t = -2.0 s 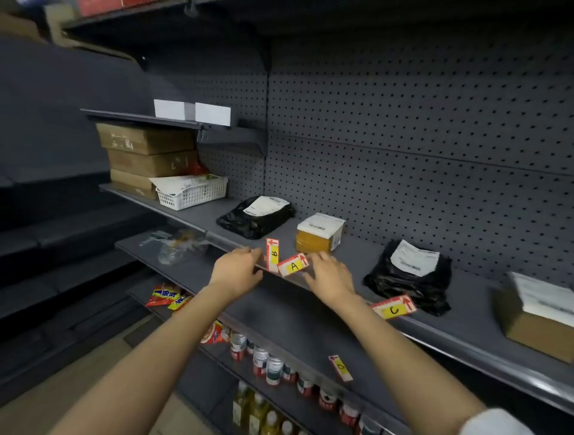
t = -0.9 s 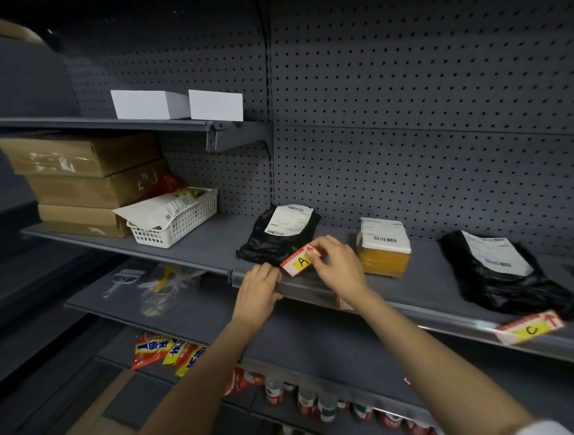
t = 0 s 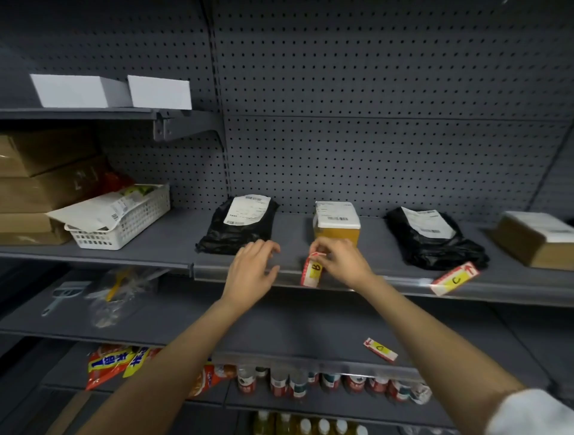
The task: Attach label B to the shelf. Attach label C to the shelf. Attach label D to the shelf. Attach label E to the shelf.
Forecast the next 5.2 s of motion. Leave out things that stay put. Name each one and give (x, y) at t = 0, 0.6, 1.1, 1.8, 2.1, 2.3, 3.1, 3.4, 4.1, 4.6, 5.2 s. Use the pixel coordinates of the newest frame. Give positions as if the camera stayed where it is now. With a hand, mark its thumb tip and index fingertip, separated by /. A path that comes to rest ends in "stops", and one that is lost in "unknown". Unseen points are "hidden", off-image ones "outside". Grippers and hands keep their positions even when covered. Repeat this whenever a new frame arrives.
red and yellow label B: (312, 270) (336, 271) (330, 270) (330, 270) (330, 270) (330, 270) (330, 270) (330, 270) (330, 270) (330, 270) hidden
red and yellow label D: (380, 350) (380, 350) (380, 350) (380, 350) (380, 350) (380, 347) (557, 374) outside outside outside outside
left hand: (277, 268)/(277, 253) (340, 280)/(343, 265) (418, 317)/(423, 304) (399, 369)/(397, 354) (378, 363)/(373, 347) (373, 360)/(369, 347) (533, 343)/(526, 333) outside (565, 304)/(560, 292) (566, 301)/(562, 294) outside
right hand: (311, 258)/(312, 256) (349, 263)/(351, 244) (446, 286)/(447, 281) (435, 356)/(432, 351) (399, 353)/(400, 340) (381, 355)/(387, 342) outside/(570, 381) outside outside outside outside

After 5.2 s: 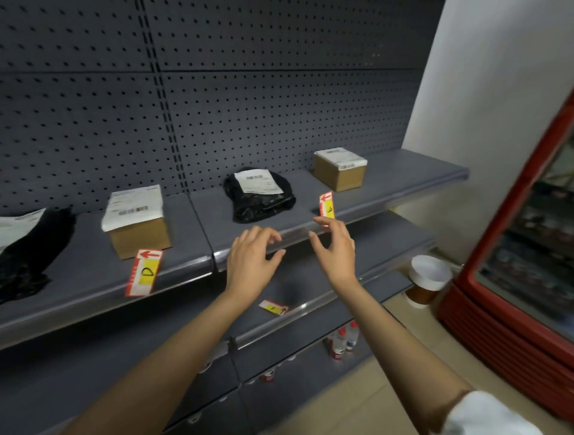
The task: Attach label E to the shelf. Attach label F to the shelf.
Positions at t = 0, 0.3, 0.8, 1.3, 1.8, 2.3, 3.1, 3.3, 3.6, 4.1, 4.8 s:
red and yellow label E: (326, 207) (326, 207) (311, 219) (278, 226) stops
red and yellow label F: (274, 308) (274, 308) (274, 308) (274, 308) (274, 308) (271, 303) (374, 247) (398, 215) (395, 189) (384, 188) (393, 193)
left hand: (282, 252)/(279, 242) (304, 232)/(301, 223) (282, 238)/(279, 232) (256, 264)/(252, 257) (269, 310)/(265, 307) (258, 316)/(256, 310) (356, 242)/(356, 232) (369, 228)/(366, 214) (366, 223)/(362, 207) (361, 225)/(365, 214) (309, 232)/(306, 226)
right hand: (311, 234)/(314, 220) (338, 210)/(341, 191) (310, 209)/(308, 207) (295, 215)/(297, 208) (294, 303)/(295, 296) (274, 309)/(275, 301) (378, 244)/(376, 240) (396, 210)/(396, 209) (393, 182)/(387, 180) (376, 183)/(370, 180) (317, 200)/(310, 191)

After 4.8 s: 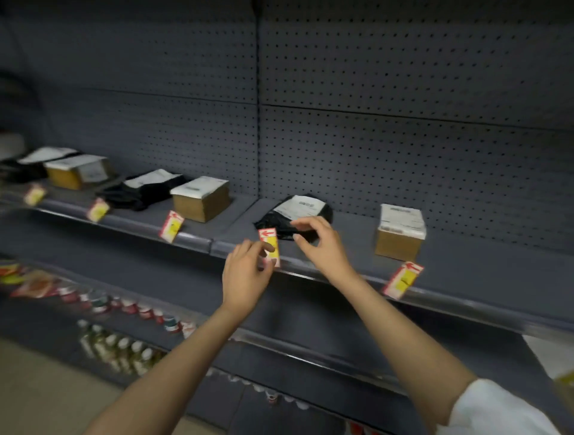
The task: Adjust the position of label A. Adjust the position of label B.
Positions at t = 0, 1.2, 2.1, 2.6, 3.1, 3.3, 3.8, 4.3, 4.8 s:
left hand: (271, 261)/(269, 253) outside outside outside outside outside (1, 185)/(7, 176) (22, 198)/(29, 191) (28, 198)/(32, 191)
right hand: (296, 237)/(292, 225) outside outside outside outside outside (26, 183)/(31, 180) (43, 196)/(43, 197) (44, 200)/(47, 199)

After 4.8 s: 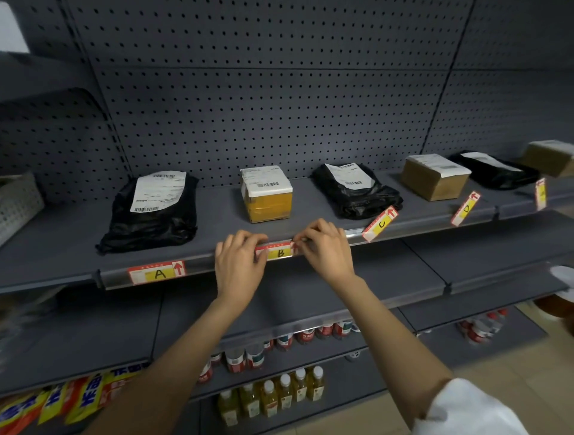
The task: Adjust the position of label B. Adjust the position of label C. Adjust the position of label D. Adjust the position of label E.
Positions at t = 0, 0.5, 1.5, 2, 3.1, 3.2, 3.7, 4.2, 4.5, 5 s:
red and yellow label D: (465, 208) (465, 208) (465, 208) (465, 208) (458, 217) stops
red and yellow label E: (540, 194) (540, 194) (540, 194) (540, 194) (540, 194) (540, 194) (540, 194) (540, 194) (549, 194) (552, 199)
left hand: (265, 252)/(263, 240) (346, 231)/(343, 220) (374, 234)/(373, 228) (409, 226)/(407, 215) (460, 220)/(453, 211) (459, 222)/(454, 211) (473, 221)/(468, 209) (538, 196)/(530, 181) (552, 187)/(555, 180) (547, 200)/(552, 195)
right hand: (303, 242)/(299, 240) (383, 218)/(373, 210) (399, 226)/(393, 223) (429, 230)/(418, 214) (476, 208)/(472, 208) (475, 210)/(472, 207) (493, 229)/(487, 207) (561, 221)/(563, 199) outside/(571, 186) (573, 193)/(573, 191)

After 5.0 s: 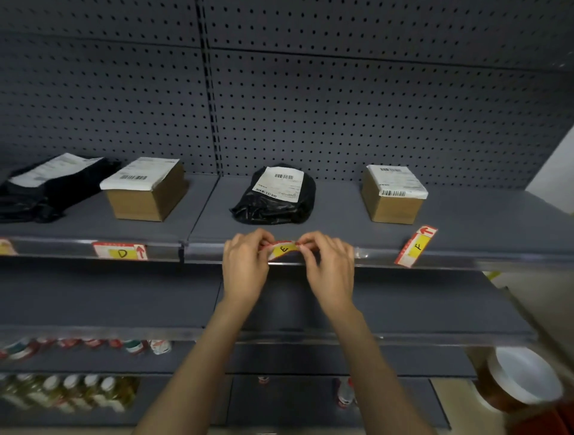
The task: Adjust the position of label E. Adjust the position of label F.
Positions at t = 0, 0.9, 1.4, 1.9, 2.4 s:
red and yellow label E: (283, 249) (265, 256) (261, 255) stops
red and yellow label F: (415, 246) (415, 246) (415, 246) (414, 247) (403, 253)
left hand: (268, 248)/(271, 243) (250, 256)/(257, 246) (329, 263)/(333, 241) (409, 258)/(405, 240) (395, 257)/(397, 245)
right hand: (302, 246)/(301, 244) (276, 268)/(278, 243) (349, 260)/(358, 239) (424, 248)/(421, 220) (425, 245)/(422, 244)

